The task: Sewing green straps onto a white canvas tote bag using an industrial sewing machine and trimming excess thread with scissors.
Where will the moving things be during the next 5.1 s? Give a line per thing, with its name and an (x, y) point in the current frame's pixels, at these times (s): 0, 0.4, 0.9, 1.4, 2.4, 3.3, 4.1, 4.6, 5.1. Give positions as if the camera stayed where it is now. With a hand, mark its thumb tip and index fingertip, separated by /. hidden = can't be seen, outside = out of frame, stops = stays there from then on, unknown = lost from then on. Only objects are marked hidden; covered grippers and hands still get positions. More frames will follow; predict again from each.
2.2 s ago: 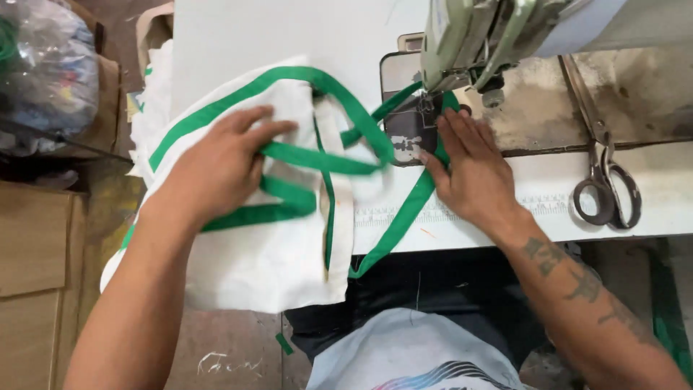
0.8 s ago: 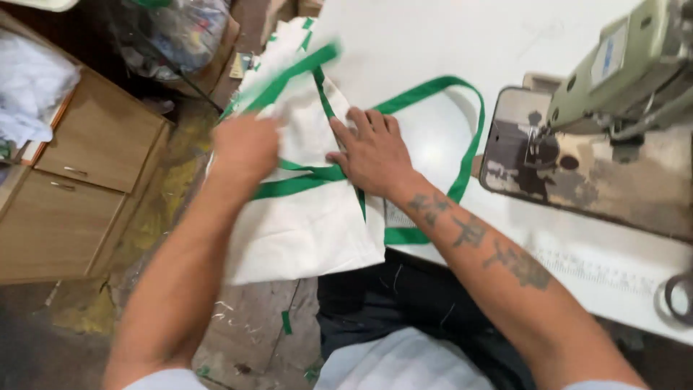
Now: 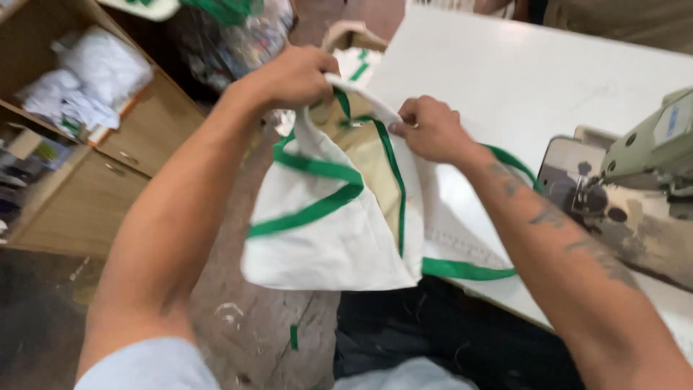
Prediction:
white canvas tote bag with green straps: (338, 195) (469, 62) (472, 120) (470, 129) (475, 133) (476, 145) (475, 164) (496, 137) (492, 122)
left hand: (321, 93)/(329, 89) outside outside outside outside unknown
right hand: (396, 123)/(405, 129) outside outside outside outside outside outside outside/(572, 34) (680, 177)/(682, 206)

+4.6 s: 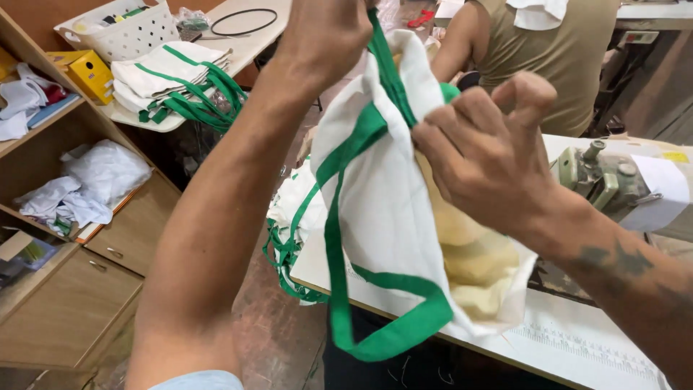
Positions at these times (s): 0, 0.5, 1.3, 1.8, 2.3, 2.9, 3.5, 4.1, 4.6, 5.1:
white canvas tote bag with green straps: (417, 206) (421, 197) (394, 223) (377, 134) (386, 197) stops
right hand: (425, 111)/(441, 152) (520, 220)/(530, 237) (478, 249)/(496, 210) (418, 152)/(429, 168) (428, 236)/(436, 209) (433, 235)/(439, 214) stops

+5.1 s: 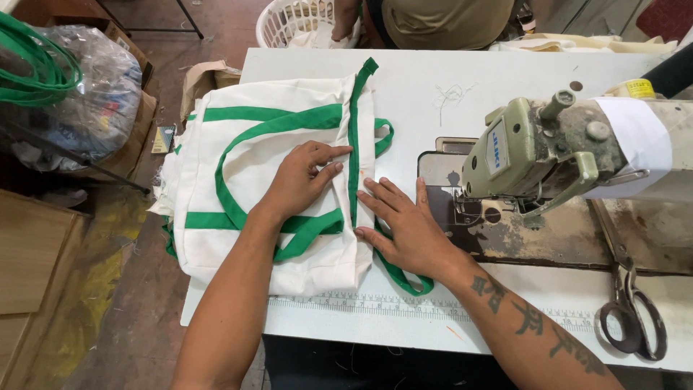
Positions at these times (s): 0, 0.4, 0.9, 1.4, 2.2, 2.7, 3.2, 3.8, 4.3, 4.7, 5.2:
white canvas tote bag with green straps: (275, 186) (275, 186) (275, 186) (275, 186) (275, 186) (275, 186) (275, 186) (275, 186) (275, 186) (275, 186) (274, 200)
left hand: (341, 164)/(351, 145) (341, 164)/(350, 146) (341, 163)/(350, 145) (341, 163)/(350, 145) (334, 155)/(339, 138) (334, 155)/(339, 143) (334, 155)/(338, 145) (335, 155)/(339, 144) (335, 156)/(341, 143) (332, 159)/(340, 148) (254, 231)/(221, 196)
right hand: (358, 231)/(357, 195) (358, 232)/(356, 195) (358, 232)/(355, 195) (358, 232)/(355, 194) (357, 232)/(354, 195) (358, 232)/(355, 195) (358, 233)/(356, 195) (358, 232)/(355, 196) (358, 233)/(354, 194) (364, 236)/(354, 201) (329, 324)/(307, 274)

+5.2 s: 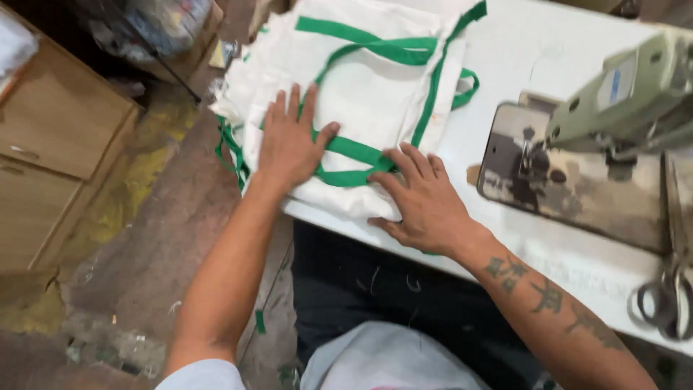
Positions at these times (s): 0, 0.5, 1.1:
white canvas tote bag with green straps: (352, 108) (366, 207) (331, 177)
left hand: (334, 126)/(310, 86) (271, 116)/(276, 86) (370, 146)/(378, 96)
right hand: (385, 224)/(377, 174) (512, 328)/(507, 303) (526, 298)/(502, 286)

